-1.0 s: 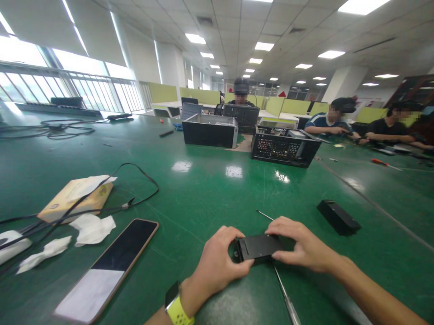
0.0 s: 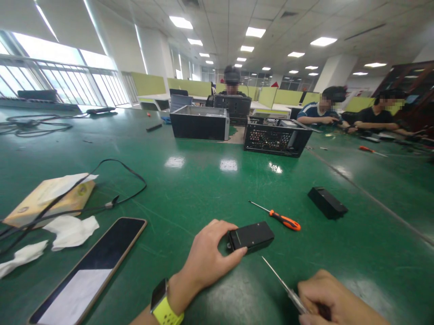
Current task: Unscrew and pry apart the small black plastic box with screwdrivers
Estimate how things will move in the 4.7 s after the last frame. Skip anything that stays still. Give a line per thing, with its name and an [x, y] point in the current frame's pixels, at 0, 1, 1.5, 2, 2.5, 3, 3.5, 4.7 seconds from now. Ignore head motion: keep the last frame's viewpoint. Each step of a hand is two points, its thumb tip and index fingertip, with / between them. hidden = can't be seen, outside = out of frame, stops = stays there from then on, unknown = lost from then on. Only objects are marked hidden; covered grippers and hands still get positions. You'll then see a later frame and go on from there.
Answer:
small black plastic box: [250, 239] [247, 246] [246, 249] [246, 248] [246, 247] [226, 222] [263, 261] [373, 236]
black plastic box lid: [252, 235] [253, 237] [254, 236] [277, 251] [282, 249] [273, 250] [270, 251] hidden
clear-handled screwdriver: [292, 294] [261, 278] [259, 287] [256, 302] stops
left hand: [241, 251]/[239, 235] [245, 256]/[240, 236] [244, 255]/[240, 237] [245, 254]/[239, 236] [245, 255]/[241, 235] [225, 228]/[228, 210] [246, 263]/[249, 224] [233, 241]/[236, 222]
right hand: [301, 318]/[325, 324] [255, 280]/[273, 299] unknown

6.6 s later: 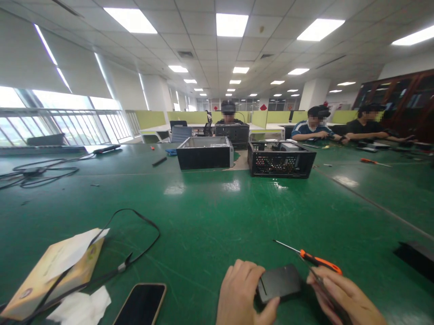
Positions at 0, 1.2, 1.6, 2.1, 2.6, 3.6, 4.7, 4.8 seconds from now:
small black plastic box: [278, 284] [282, 295] [282, 294] [283, 291] [282, 290] stops
clear-handled screwdriver: [330, 296] [331, 281] [327, 274] [337, 314] stops
orange and black screwdriver: [312, 258] [312, 258] [312, 258] [307, 236] [336, 228] [313, 240] [311, 247] [308, 247]
left hand: [271, 303]/[267, 278] [280, 311]/[274, 285] [280, 311]/[275, 287] [278, 308]/[274, 288] [279, 310]/[277, 289] [273, 307]/[271, 287] stops
right hand: [322, 275]/[303, 280] [337, 282]/[336, 289] [331, 274]/[327, 272] [316, 244]/[313, 234] [344, 205]/[331, 198] [320, 225]/[309, 215] [315, 236]/[306, 223] [315, 236]/[306, 224]

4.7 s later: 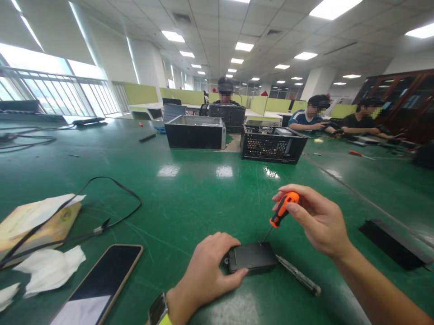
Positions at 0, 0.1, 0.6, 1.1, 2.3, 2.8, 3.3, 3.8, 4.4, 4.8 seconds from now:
clear-handled screwdriver: [295, 273] [295, 273] [295, 273] [295, 273] [295, 273] [295, 273] [294, 271] [299, 293] [306, 293] [286, 294]
orange and black screwdriver: [279, 214] [278, 214] [278, 215] [282, 218] [270, 233] [293, 219] [291, 237] stops
right hand: [286, 205]/[280, 193] [286, 205]/[279, 194] [286, 207]/[278, 194] [281, 213]/[278, 197] [278, 225]/[269, 206] [301, 218]/[300, 220] [297, 270]/[308, 273] [320, 316]/[328, 313] [326, 311]/[339, 307] [300, 312]/[310, 312]

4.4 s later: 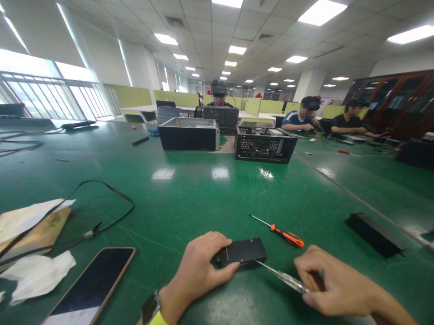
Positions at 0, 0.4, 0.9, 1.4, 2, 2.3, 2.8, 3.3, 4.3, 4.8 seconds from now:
small black plastic box: [375, 235] [375, 235] [375, 235] [375, 235] [375, 235] [375, 235] [375, 235] [375, 235] [375, 235] [386, 240]
small black plastic box: [243, 254] [245, 252] [245, 252] [244, 250] [243, 249] [242, 251] [243, 252] [241, 254] [265, 244] [318, 206]
clear-handled screwdriver: [290, 282] [272, 284] [269, 291] [271, 287] [262, 287] [261, 286] [263, 289] [258, 297] stops
left hand: [234, 263]/[233, 248] [236, 265]/[234, 251] [236, 266]/[234, 251] [237, 266]/[234, 251] [237, 267]/[234, 251] [237, 268]/[233, 250] [237, 267]/[235, 248] [238, 273]/[229, 254] [236, 258]/[229, 240] [229, 247]/[227, 246]
right hand: [313, 300]/[323, 295] [289, 303]/[298, 302] [280, 311]/[291, 312] [280, 307]/[292, 315] [266, 313]/[286, 318] [264, 312]/[287, 317] [275, 319]/[291, 320] outside [278, 250]/[275, 234] [332, 208]/[357, 204]

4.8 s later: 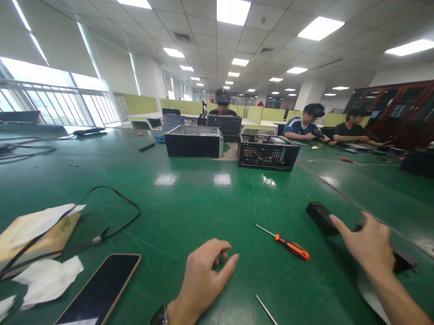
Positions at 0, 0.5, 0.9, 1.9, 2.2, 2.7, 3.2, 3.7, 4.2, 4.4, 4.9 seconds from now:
small black plastic box: [393, 253] [367, 222] [249, 259] stops
orange and black screwdriver: [285, 244] [285, 244] [285, 244] [294, 244] [296, 236] [298, 236] [277, 224] [278, 235] [275, 236] [272, 237] [278, 245]
left hand: [233, 256]/[231, 255] [235, 257]/[232, 255] [247, 278]/[242, 245] [239, 270]/[240, 254] stops
right hand: [336, 218]/[361, 215] [345, 223]/[360, 208] [253, 272]/[246, 242] [297, 234]/[295, 233] [300, 231]/[303, 230] [301, 231]/[306, 231] [280, 217]/[280, 213] [284, 218]/[289, 227] [279, 222]/[284, 230] [284, 232]/[276, 225] [283, 241]/[277, 230]

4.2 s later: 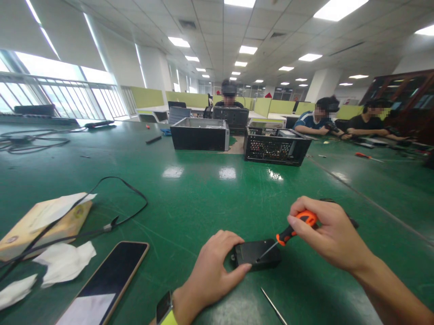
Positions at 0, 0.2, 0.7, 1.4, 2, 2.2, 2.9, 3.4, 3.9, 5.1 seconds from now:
small black plastic box: [256, 255] [256, 255] [256, 256] [256, 255] [256, 255] [256, 255] [257, 254] [259, 252] [257, 255] [316, 212]
clear-handled screwdriver: [275, 308] [275, 308] [275, 308] [275, 308] [287, 295] [288, 295] [282, 291] [276, 294] [287, 306] [288, 317]
orange and black screwdriver: [288, 234] [285, 235] [292, 243] [292, 229] stops
left hand: [247, 265]/[247, 248] [246, 266]/[247, 248] [246, 266]/[247, 249] [247, 265]/[247, 248] [246, 264]/[246, 247] [246, 264]/[246, 246] [247, 265]/[247, 248] [249, 267]/[248, 247] [247, 265]/[247, 247] [239, 253]/[244, 240]
right hand: [290, 218]/[296, 227] [296, 228]/[287, 221] [295, 239]/[289, 227] [295, 257]/[307, 262] [295, 314]/[310, 324] [296, 309]/outside [274, 281]/[282, 305] [264, 285]/[277, 303] outside [325, 211]/[339, 209]

